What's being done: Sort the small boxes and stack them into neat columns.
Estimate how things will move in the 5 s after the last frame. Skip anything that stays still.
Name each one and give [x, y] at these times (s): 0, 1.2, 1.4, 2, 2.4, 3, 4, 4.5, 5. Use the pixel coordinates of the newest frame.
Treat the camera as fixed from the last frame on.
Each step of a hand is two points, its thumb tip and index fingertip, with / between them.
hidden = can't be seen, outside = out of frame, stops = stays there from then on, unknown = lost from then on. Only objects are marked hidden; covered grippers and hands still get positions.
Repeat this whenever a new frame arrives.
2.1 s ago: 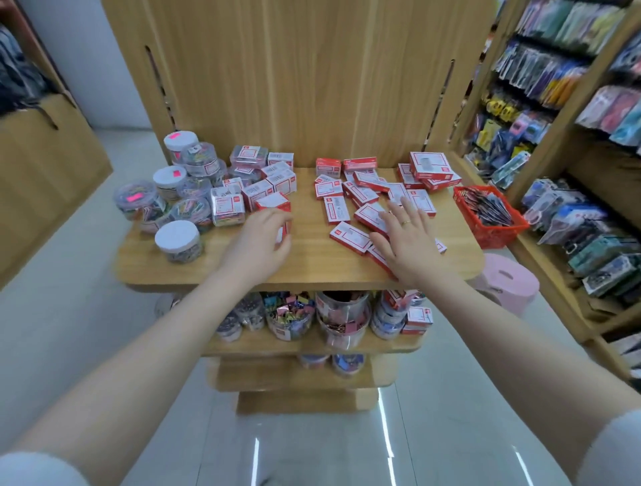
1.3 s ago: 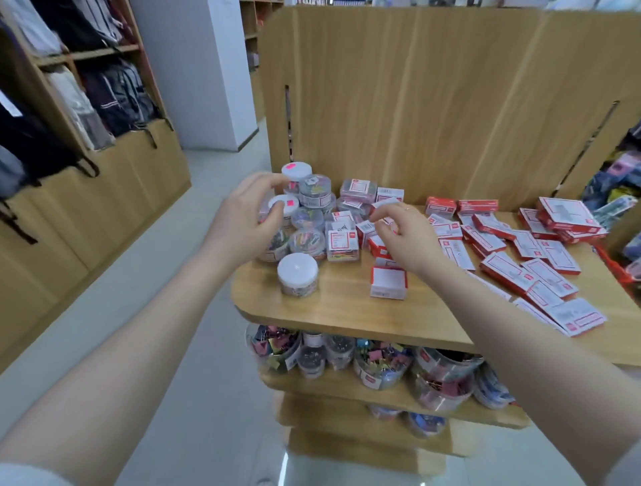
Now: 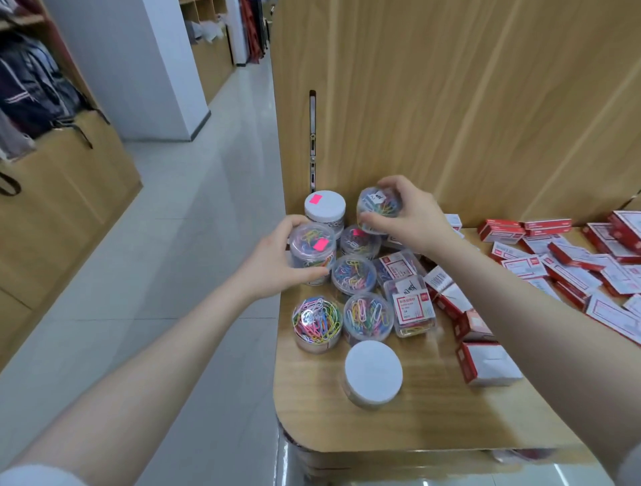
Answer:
jar with plain white lid: [373, 373] [370, 377] [370, 381] [327, 314] [311, 313] [337, 325] [337, 325] [317, 301] [316, 301]
clear paper clip tub with pink sticker: [311, 248] [358, 251] [358, 251] [358, 251] [358, 251] [358, 251] [358, 251] [362, 251] [363, 252]
clear paper clip tub with small white label: [379, 207] [365, 214] stops
clear tub of bright paper clips: [317, 323] [320, 323] [327, 328] [344, 363] [363, 364] stops
left hand: [333, 274]/[315, 226] [316, 355]/[319, 298] [330, 360]/[327, 308] [352, 406]/[301, 276] [346, 402]/[285, 281] [386, 372]/[339, 284] [322, 302]/[302, 261] [337, 323]/[297, 247] [310, 232]/[314, 217]
right hand: [361, 212]/[379, 179] [365, 396]/[358, 338] [366, 408]/[359, 355] [307, 336]/[326, 277] [324, 316]/[338, 309] [451, 362]/[474, 292] [408, 264]/[400, 246] [356, 269]/[356, 232] [322, 213]/[337, 192]

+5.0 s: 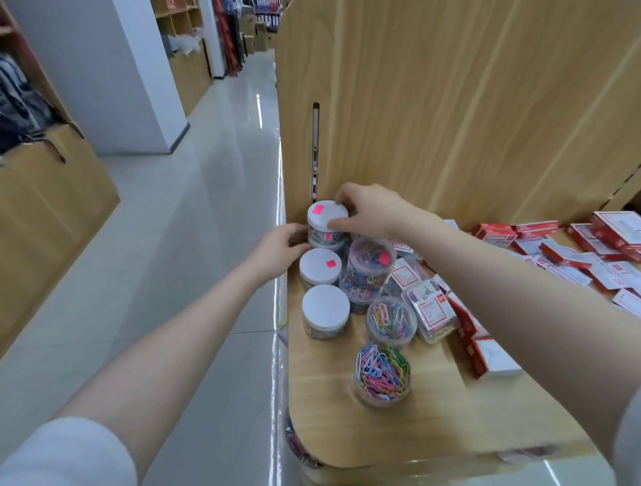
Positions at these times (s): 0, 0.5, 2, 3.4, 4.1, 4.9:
jar with plain white lid: [325, 311] [325, 311] [325, 311] [310, 254] stops
white-lidded jar with pink sticker: [327, 220] [309, 225] [306, 219] stops
white-lidded jar with pink sticker: [320, 269] [320, 269] [309, 272] [312, 284] stops
clear paper clip tub with small white label: [368, 222] [368, 222] [368, 222] hidden [363, 223] [345, 229]
left hand: [313, 242]/[315, 228] [301, 251]/[297, 229] [291, 251]/[287, 223] [309, 281]/[294, 239] [326, 288]/[296, 220] [321, 289]/[297, 224]
right hand: [326, 223]/[339, 202] [303, 248]/[312, 209] [311, 270]/[314, 251] [311, 260]/[322, 230] [376, 248]/[364, 204] [375, 227]/[346, 217]

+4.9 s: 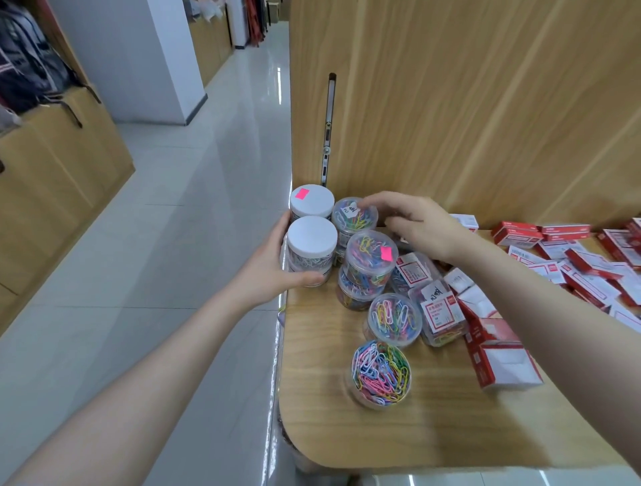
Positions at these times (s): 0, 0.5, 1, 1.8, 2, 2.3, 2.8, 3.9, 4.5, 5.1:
clear paper clip tub with pink sticker: [372, 257] [372, 257] [372, 257] [374, 265] [363, 262] [356, 243] [361, 240] [365, 247] stops
clear tub of bright paper clips: [381, 374] [381, 374] [381, 374] [381, 374] [381, 374] [381, 374] [381, 374] [378, 373] [363, 224] [365, 220]
clear tub of pastel paper clips: [394, 320] [394, 320] [394, 320] [394, 320] [394, 320] [394, 320] [394, 320] [414, 245] [379, 184] [366, 180]
clear round tub of paper clips: [359, 288] [359, 288] [359, 288] [355, 290] [351, 289] [348, 269] [351, 270] [359, 267] stops
left hand: [323, 279]/[302, 208] [323, 277]/[302, 208] [324, 278]/[297, 202] [325, 278]/[303, 201] [321, 276]/[302, 209] [324, 281]/[307, 212] [337, 275]/[306, 195] [388, 425]/[394, 331] [384, 250]/[371, 195] [376, 250]/[362, 191]
right hand: [386, 217]/[355, 203] [341, 245]/[350, 210] [336, 243]/[362, 204] [356, 309]/[374, 217] [342, 300]/[366, 225] [338, 273]/[368, 211] [343, 277]/[387, 198] [409, 250]/[419, 223] [369, 198]/[367, 171] [372, 205]/[375, 178]

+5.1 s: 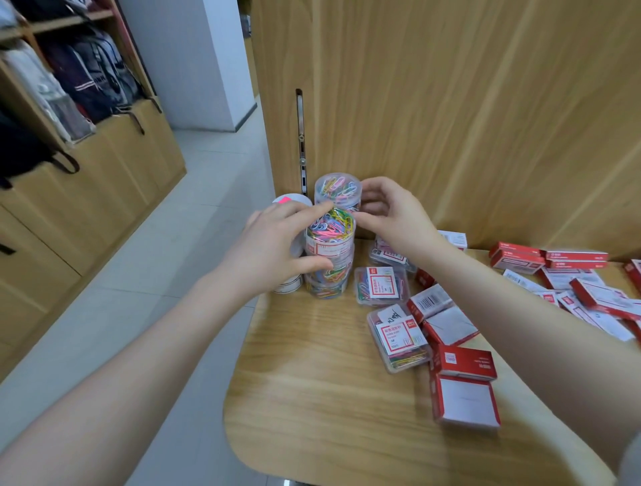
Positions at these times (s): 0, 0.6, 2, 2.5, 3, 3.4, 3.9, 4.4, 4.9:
square clear paper clip case: [399, 338] [399, 338] [399, 338] [399, 338] [406, 306] [386, 281] [386, 279] [385, 275] [377, 266]
square clear paper clip case: hidden [402, 232] [380, 234] stops
left hand: [334, 263]/[332, 203] [336, 272]/[331, 198] [354, 298]/[369, 282] [370, 296]/[373, 283] [346, 302]/[372, 289] [353, 297]/[352, 298] [354, 293]/[349, 282] [351, 293]/[350, 281] [355, 287]/[337, 296]
right hand: [347, 217]/[352, 191] [404, 251]/[399, 227] [392, 251]/[374, 230] [396, 270]/[394, 250] [400, 330]/[389, 284] [387, 297]/[390, 254] [422, 266]/[381, 261] [411, 294]/[388, 295] [393, 280]/[374, 261]

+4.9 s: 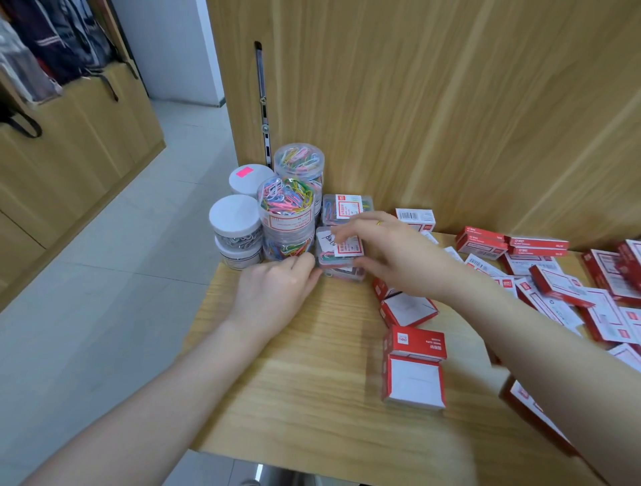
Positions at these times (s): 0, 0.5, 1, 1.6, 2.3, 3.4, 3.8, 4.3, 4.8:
small red and white box: [383, 289] [383, 289] [383, 289] [383, 289] [383, 289] [393, 291] [372, 312] [358, 307] [326, 304]
small red and white box: [416, 343] [416, 343] [416, 343] [416, 343] [416, 343] [417, 344] [419, 353] [427, 342] [417, 328]
left hand: [316, 265]/[297, 274] [319, 259]/[297, 276] [322, 262]/[300, 273] [326, 257]/[302, 272] [324, 264]/[306, 279] [366, 292]/[379, 268] [357, 324]/[350, 305] [357, 303]/[354, 289] [322, 268]/[350, 288]
right hand: [355, 259]/[337, 239] [355, 271]/[363, 238] [352, 261]/[358, 231] [344, 247]/[352, 208] [362, 256]/[362, 219] [416, 358]/[400, 325] [430, 372]/[431, 355] [437, 320]/[438, 329] [430, 297]/[412, 310]

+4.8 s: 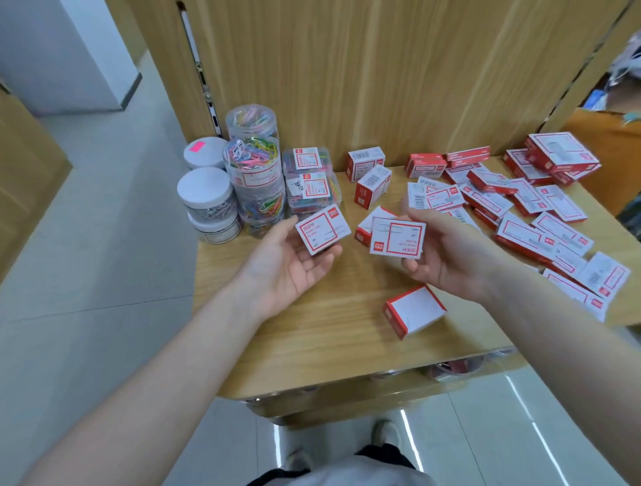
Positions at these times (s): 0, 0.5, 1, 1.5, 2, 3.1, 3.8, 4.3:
small red and white box: [322, 229] [329, 232] [350, 244] [335, 239] [333, 231] [337, 226] [358, 241] [369, 240]
small red and white box: [398, 238] [383, 223] [350, 263] [339, 258] [338, 250] [345, 243] [367, 260] [377, 259]
small red and white box: [415, 311] [415, 311] [415, 311] [410, 304] [413, 252] [350, 266] [366, 284] [377, 284]
small red and white box: [372, 224] [372, 224] [372, 224] [372, 224] [372, 224] [380, 220] [389, 191] [375, 224]
left hand: [303, 216]/[332, 226] [307, 208]/[335, 222] [351, 222]/[361, 242] [354, 272]/[323, 205] [350, 264]/[328, 213] [357, 285]/[320, 203] [383, 300]/[353, 224] [393, 296]/[358, 213]
right hand: [400, 211]/[390, 223] [374, 238]/[357, 195] [355, 261]/[338, 227] [402, 326]/[379, 288] [405, 239]/[383, 237] [381, 201]/[377, 203] [394, 169]/[384, 180] [362, 209]/[352, 212]

